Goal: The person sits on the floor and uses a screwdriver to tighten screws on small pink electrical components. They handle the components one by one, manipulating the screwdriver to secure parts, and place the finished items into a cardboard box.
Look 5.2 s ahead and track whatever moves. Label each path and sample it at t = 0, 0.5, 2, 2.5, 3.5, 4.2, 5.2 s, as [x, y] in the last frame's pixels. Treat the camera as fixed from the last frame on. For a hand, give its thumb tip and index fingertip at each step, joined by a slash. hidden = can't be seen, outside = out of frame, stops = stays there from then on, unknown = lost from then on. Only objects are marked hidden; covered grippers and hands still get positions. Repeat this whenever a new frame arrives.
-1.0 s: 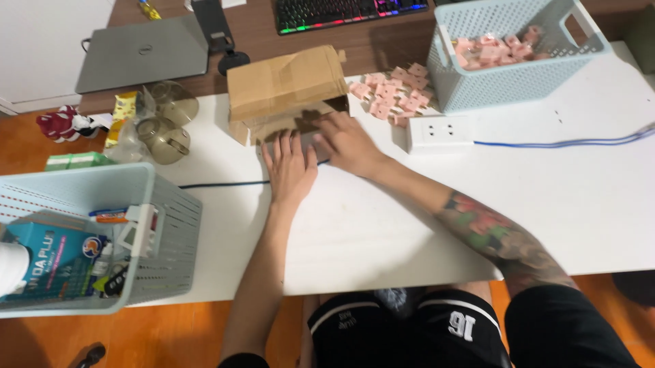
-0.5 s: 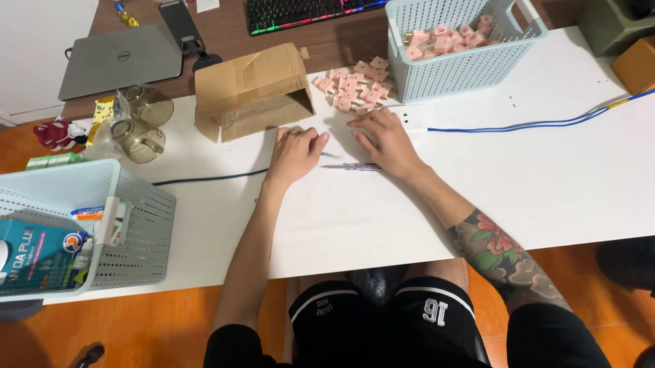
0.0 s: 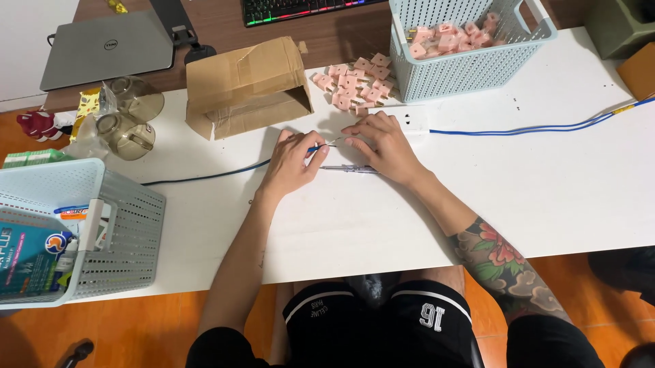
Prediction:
right hand: [346, 140]/[346, 134] [342, 143]/[343, 142] [341, 144]/[343, 139] [340, 147]/[341, 147] [339, 148]/[340, 142] [340, 147]/[342, 135] [339, 147]/[345, 145]

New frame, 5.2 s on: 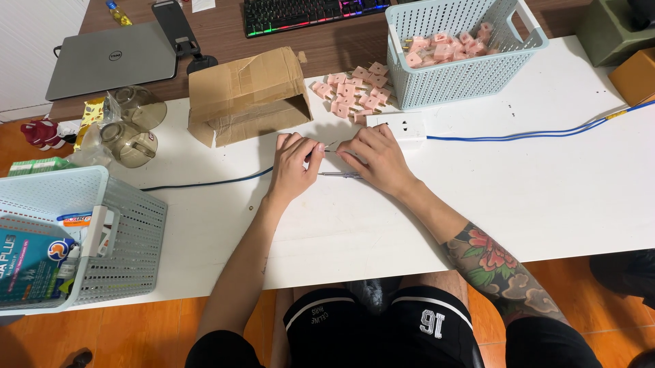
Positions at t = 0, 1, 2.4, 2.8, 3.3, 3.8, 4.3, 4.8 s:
clear-handled screwdriver: [345, 175] [345, 175] [345, 175] [345, 175] [345, 175] [345, 175] [351, 164] [390, 102]
left hand: [324, 146]/[321, 157] [325, 147]/[323, 154] [334, 157]/[330, 161] [333, 156]/[329, 161] [329, 151]/[326, 157] [327, 151]/[322, 158] [311, 149]/[310, 149] [338, 124]/[342, 103]
right hand: [339, 153]/[344, 151] [340, 154]/[344, 151] [338, 155]/[340, 150] [340, 155]/[342, 148] [338, 158]/[339, 152] [337, 158]/[341, 154] [358, 168]/[364, 161] [390, 107]/[394, 99]

